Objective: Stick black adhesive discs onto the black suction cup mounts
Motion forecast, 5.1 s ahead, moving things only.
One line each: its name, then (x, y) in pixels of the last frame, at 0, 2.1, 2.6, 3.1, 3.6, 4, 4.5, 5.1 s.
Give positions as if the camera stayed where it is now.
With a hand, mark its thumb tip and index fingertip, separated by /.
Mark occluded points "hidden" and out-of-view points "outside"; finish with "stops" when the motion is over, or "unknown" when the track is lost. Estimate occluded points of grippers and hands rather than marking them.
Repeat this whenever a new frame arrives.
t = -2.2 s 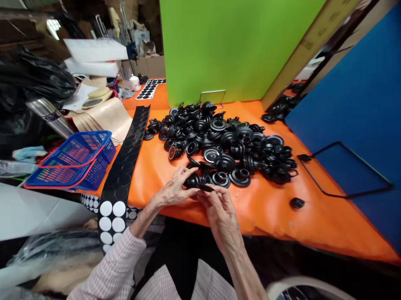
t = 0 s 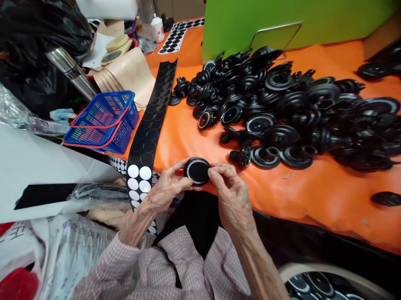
long black adhesive disc strip: (148, 133) (151, 158) (159, 158) (181, 132) (183, 136) (181, 134) (163, 133) (163, 133)
black suction cup mount: (197, 171) (87, 97) (87, 97) hidden hidden hidden hidden hidden
black adhesive disc: hidden hidden hidden hidden (172, 162) (182, 153) (215, 165) (266, 182)
left hand: (198, 180)/(197, 160) (130, 133)/(128, 123) (142, 165)/(131, 156) (160, 168)/(159, 164) (166, 168)/(169, 167) (161, 165)/(162, 163) (171, 160)/(169, 166) (246, 157)/(235, 150)
right hand: (210, 168)/(209, 175) (163, 143)/(165, 145) (155, 111)/(156, 108) (194, 96)/(202, 85) (171, 169)/(172, 155) (187, 163)/(180, 160) (200, 181)/(190, 170) (279, 190)/(272, 191)

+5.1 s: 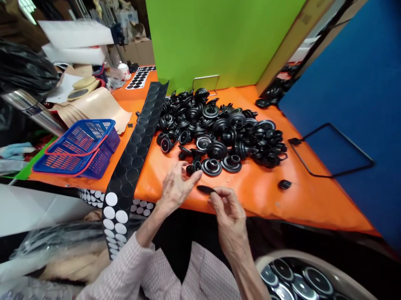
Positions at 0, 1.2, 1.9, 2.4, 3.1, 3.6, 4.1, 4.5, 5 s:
long black adhesive disc strip: (133, 158) (133, 158) (133, 158) (133, 158) (124, 171) (123, 166) (131, 164) (133, 156) (133, 156)
black suction cup mount: (194, 167) (174, 194) (174, 196) (115, 160) (91, 145) stops
black adhesive disc: (206, 189) (172, 195) (169, 197) (94, 162) hidden hidden hidden hidden hidden
black adhesive disc: hidden hidden hidden hidden (121, 210) (121, 204) (144, 192) (138, 197) (195, 190)
left hand: (193, 171)/(187, 166) (170, 202)/(172, 184) (167, 197)/(168, 186) (88, 161)/(92, 149) (112, 207)/(115, 206) (112, 201)/(116, 201) (118, 198)/(119, 200) (138, 191)/(135, 197) (190, 147)/(182, 155)
right hand: (212, 194)/(211, 195) (180, 192)/(180, 198) (177, 194)/(177, 198) (96, 155)/(105, 162) (115, 214)/(120, 204) (113, 213)/(118, 204) (150, 188)/(147, 193) (142, 208)/(137, 196) (204, 193)/(201, 194)

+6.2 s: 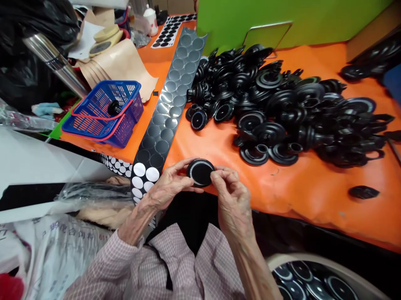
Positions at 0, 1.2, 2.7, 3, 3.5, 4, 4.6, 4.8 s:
black suction cup mount: (200, 172) (171, 154) (103, 129) stops
black suction cup mount: (254, 154) (254, 154) (254, 154) (254, 154) (249, 154) (208, 162) (207, 170) (207, 171)
black adhesive disc: (202, 173) (165, 153) hidden hidden hidden hidden hidden hidden
black adhesive disc: hidden hidden (154, 168) (211, 168) (279, 197) (227, 176) (209, 171) (209, 171)
left hand: (198, 181)/(201, 160) (161, 150)/(164, 139) (156, 167)/(152, 174) (204, 158)/(200, 161) (256, 151)/(248, 148) (208, 161)/(210, 154) (205, 175)/(209, 160) (204, 174)/(209, 160)
right hand: (214, 172)/(211, 178) (167, 149)/(175, 159) (159, 178)/(154, 168) (223, 170)/(218, 176) (297, 204)/(286, 202) (241, 173)/(239, 178) (221, 169)/(218, 174) (221, 170)/(218, 174)

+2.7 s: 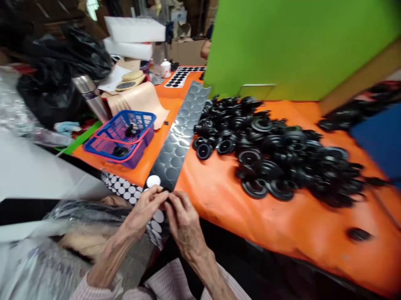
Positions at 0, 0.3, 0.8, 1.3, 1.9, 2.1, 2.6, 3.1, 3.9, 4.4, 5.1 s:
black suction cup mount: (254, 187) (254, 187) (253, 187) (215, 192) (213, 200) (214, 200) (210, 201) (160, 155) (118, 144) stops
black adhesive disc: (165, 193) (220, 199) (284, 234) (236, 208) (217, 201) (217, 202) (214, 202) (156, 153) hidden hidden hidden
black adhesive disc: hidden hidden hidden hidden hidden hidden hidden hidden (170, 188) (189, 183) (253, 202)
left hand: (168, 193)/(163, 200) (214, 188)/(209, 190) (258, 186)/(251, 182) (217, 192)/(218, 185) (215, 205)/(217, 191) (214, 205)/(217, 191) (213, 200)/(211, 190) (157, 146)/(157, 139) (161, 191)/(163, 185) (159, 181)/(154, 176) (233, 159)/(226, 173)
right hand: (170, 205)/(166, 193) (232, 203)/(226, 208) (302, 243)/(291, 241) (249, 207)/(246, 212) (230, 201)/(226, 205) (229, 202)/(226, 206) (223, 201)/(223, 205) (162, 147)/(166, 154) (166, 194)/(168, 187) (193, 185)/(189, 187) (262, 206)/(256, 211)

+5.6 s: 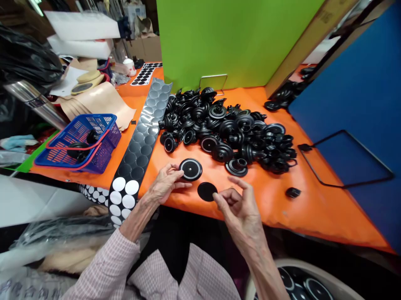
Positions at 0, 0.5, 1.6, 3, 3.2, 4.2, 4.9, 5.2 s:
black suction cup mount: (190, 169) (185, 184) (185, 186) (92, 139) stops
black adhesive disc: (207, 192) (183, 186) (181, 187) (62, 126) (62, 126) hidden hidden hidden
black adhesive disc: hidden hidden hidden hidden (141, 178) (150, 166) (184, 175) (194, 189)
left hand: (186, 170)/(179, 168) (180, 188)/(180, 177) (181, 185)/(183, 178) (74, 159)/(79, 161) (112, 184)/(107, 183) unknown
right hand: (215, 193)/(218, 188) (193, 184)/(194, 189) (191, 185)/(192, 189) (98, 138)/(99, 141) (125, 178)/(124, 176) (145, 167)/(141, 173) (188, 174)/(188, 180) (200, 190)/(200, 191)

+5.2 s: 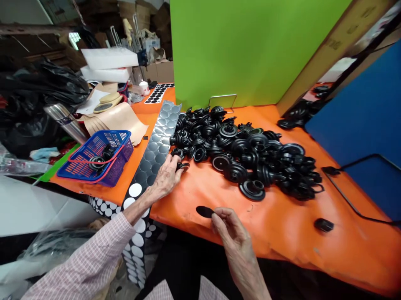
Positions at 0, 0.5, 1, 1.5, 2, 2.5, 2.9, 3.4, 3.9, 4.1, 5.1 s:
black suction cup mount: (180, 166) (184, 201) (188, 207) (189, 207) (185, 207) (128, 156) (111, 149) stops
black suction cup mount: (177, 153) (177, 153) (177, 153) (177, 153) (177, 153) (177, 153) (177, 153) (177, 153) (177, 153) (177, 153) (183, 189)
black adhesive disc: (205, 212) (199, 213) (190, 208) (190, 208) (186, 208) (130, 156) (112, 147) stops
black adhesive disc: hidden hidden hidden hidden hidden hidden (146, 197) (151, 196) (163, 191) (152, 200) (192, 214)
left hand: (183, 171)/(183, 168) (182, 205)/(182, 192) (183, 216)/(186, 196) (184, 214)/(187, 198) (180, 209)/(181, 198) (104, 158)/(110, 151) (135, 199)/(130, 191) (141, 198)/(145, 192) unknown
right hand: (213, 215)/(213, 216) (201, 213)/(206, 213) (195, 207)/(194, 213) (195, 207)/(194, 213) (189, 208)/(190, 213) (115, 152)/(125, 158) (146, 199)/(148, 193) (147, 199)/(150, 196) (166, 192)/(163, 196) (157, 205)/(154, 199) (200, 214)/(203, 209)

